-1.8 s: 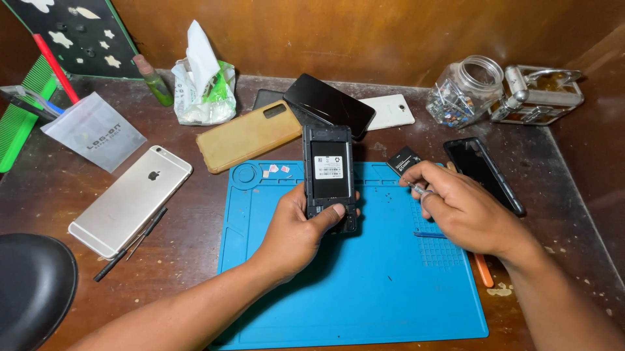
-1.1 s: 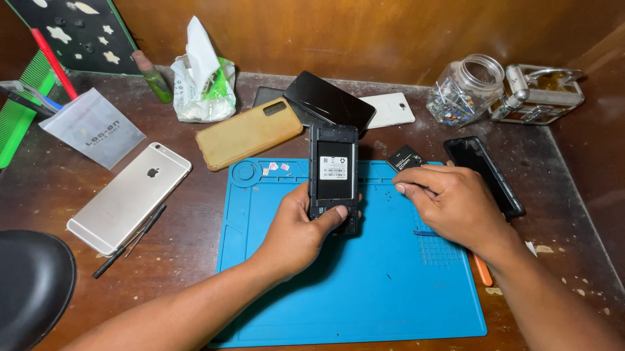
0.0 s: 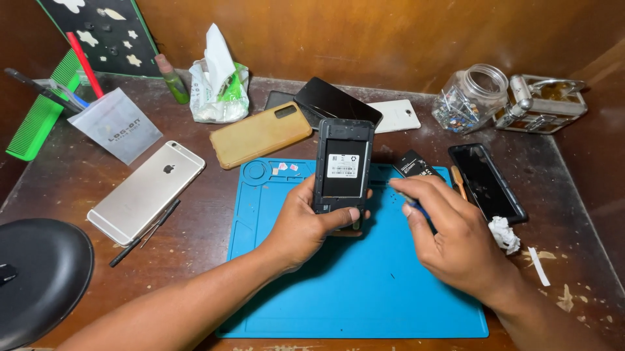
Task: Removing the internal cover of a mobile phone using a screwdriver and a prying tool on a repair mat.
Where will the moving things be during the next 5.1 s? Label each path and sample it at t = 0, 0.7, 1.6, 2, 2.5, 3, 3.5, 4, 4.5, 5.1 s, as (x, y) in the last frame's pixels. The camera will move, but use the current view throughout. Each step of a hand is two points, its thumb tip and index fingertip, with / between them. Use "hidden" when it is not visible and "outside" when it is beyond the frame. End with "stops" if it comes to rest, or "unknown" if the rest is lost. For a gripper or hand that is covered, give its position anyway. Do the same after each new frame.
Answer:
blue-handled screwdriver: (415, 205) (405, 216) (396, 218) (395, 220) (393, 225) (394, 222) (391, 217) (385, 217) (394, 224) (388, 219)
left hand: (359, 212)/(353, 182) (356, 211)/(349, 186) (356, 213)/(355, 197) (356, 213)/(355, 199) (355, 213)/(351, 201) (356, 213)/(352, 201) (354, 212)/(353, 203) (356, 214)/(351, 211) stops
right hand: (408, 207)/(394, 182) (391, 222)/(401, 205) (386, 225)/(393, 205) (386, 227)/(389, 210) (382, 230)/(380, 217) (383, 228)/(387, 213) (390, 225)/(392, 215) (384, 231)/(390, 224) (383, 228)/(389, 217) (374, 236)/(389, 218)

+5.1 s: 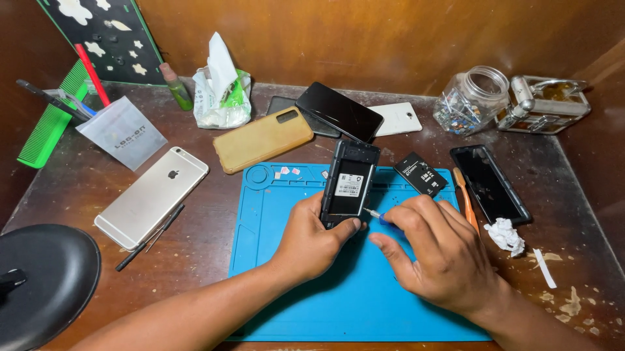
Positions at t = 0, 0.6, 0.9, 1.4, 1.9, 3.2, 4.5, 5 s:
blue-handled screwdriver: (389, 222) (395, 223) (393, 222) (390, 220) (394, 226) (391, 223) (427, 189) (424, 194)
left hand: (358, 222)/(354, 216) (359, 220)/(354, 214) (359, 221)/(355, 215) (359, 222)/(353, 215) (359, 221)/(355, 214) (358, 221)/(354, 213) (357, 216)/(356, 197) (362, 217)/(360, 204)
right hand: (374, 239)/(389, 220) (389, 228)/(395, 205) (389, 227)/(390, 210) (389, 225)/(391, 206) (385, 233)/(390, 206) (383, 230)/(384, 212) (412, 186)/(409, 179) (409, 189)/(399, 190)

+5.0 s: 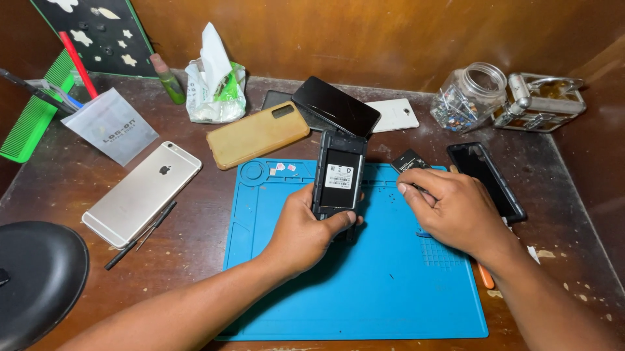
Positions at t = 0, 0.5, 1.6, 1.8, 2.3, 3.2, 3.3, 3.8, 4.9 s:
black phone with open back: (339, 186) (341, 186) (359, 195) (359, 196) (361, 194) stops
blue-handled screwdriver: (422, 191) (418, 191) (362, 232) (360, 230) (356, 236) (378, 245) (381, 243) (369, 242) (366, 233)
left hand: (359, 214)/(357, 201) (360, 215)/(358, 204) (361, 216)/(370, 206) (361, 216)/(368, 213) (359, 217)/(371, 208) (362, 219)/(372, 199) (363, 217)/(374, 201) (363, 221)/(374, 200) (362, 216)/(369, 202)
right hand: (407, 186)/(397, 187) (409, 186)/(397, 181) (363, 246)/(356, 224) (361, 245)/(357, 223) (358, 251)/(351, 225) (366, 240)/(365, 234) (358, 244)/(378, 223) (346, 269)/(374, 236) (358, 244)/(362, 221)

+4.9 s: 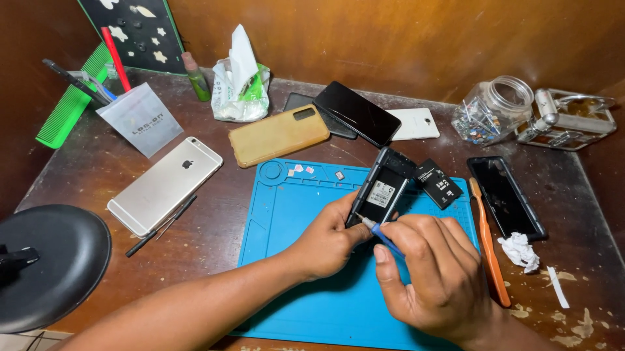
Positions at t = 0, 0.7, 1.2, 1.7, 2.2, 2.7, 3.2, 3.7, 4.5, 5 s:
black phone with open back: (380, 197) (381, 198) (381, 198) (382, 197) (381, 198) (368, 196) (350, 187) (354, 189) (358, 193) (360, 197)
blue-handled screwdriver: (387, 240) (379, 228) (384, 247) (390, 246) (389, 246) (426, 222) (438, 205) (455, 201) (443, 198) (438, 217)
left hand: (380, 223)/(388, 209) (382, 225)/(387, 211) (379, 229)/(386, 209) (381, 229)/(389, 208) (375, 228)/(386, 213) (372, 218)/(382, 195) (362, 207)/(360, 176) (366, 209)/(365, 176) (369, 212)/(371, 181) (369, 219)/(368, 185)
right hand: (379, 250)/(383, 228) (388, 248)/(380, 228) (360, 268)/(376, 228) (380, 248)/(386, 228) (376, 246)/(381, 232) (409, 222)/(421, 212) (427, 207)/(417, 178) (433, 188)/(431, 188) (424, 195)/(421, 176) (418, 215)/(420, 188)

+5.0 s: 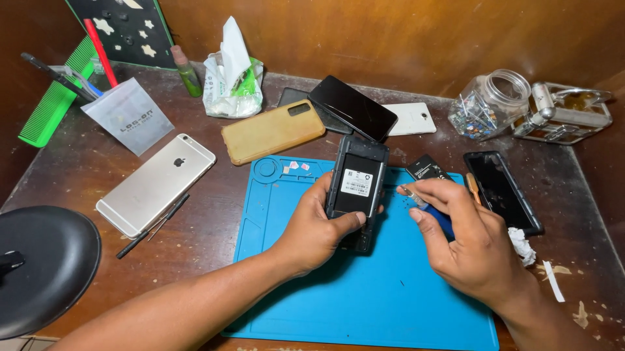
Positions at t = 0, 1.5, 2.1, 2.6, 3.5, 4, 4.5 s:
blue-handled screwdriver: (435, 214) (429, 210) (423, 209) (417, 217) (420, 216) (418, 220) (413, 223)
left hand: (365, 216)/(363, 181) (368, 222)/(372, 178) (367, 221)/(372, 183) (367, 222)/(373, 185) (370, 223)/(374, 196) stops
right hand: (415, 212)/(417, 184) (422, 217)/(429, 199) (414, 214)/(423, 196) (406, 222)/(405, 214) (417, 224)/(420, 203) (415, 225)/(418, 213) (405, 240)/(411, 221)

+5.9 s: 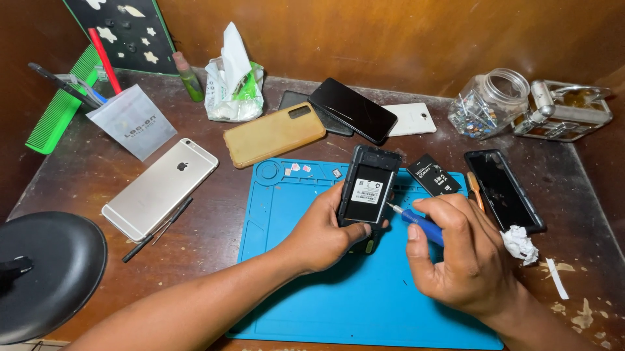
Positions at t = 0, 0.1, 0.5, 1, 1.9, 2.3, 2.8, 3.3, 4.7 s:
right hand: (414, 227)/(421, 204) (403, 236)/(418, 208) (416, 228)/(431, 205) (415, 227)/(420, 209) (415, 223)/(428, 200) (412, 224)/(429, 199) (412, 222)/(419, 207) (412, 219)/(418, 198) (423, 217)/(434, 196)

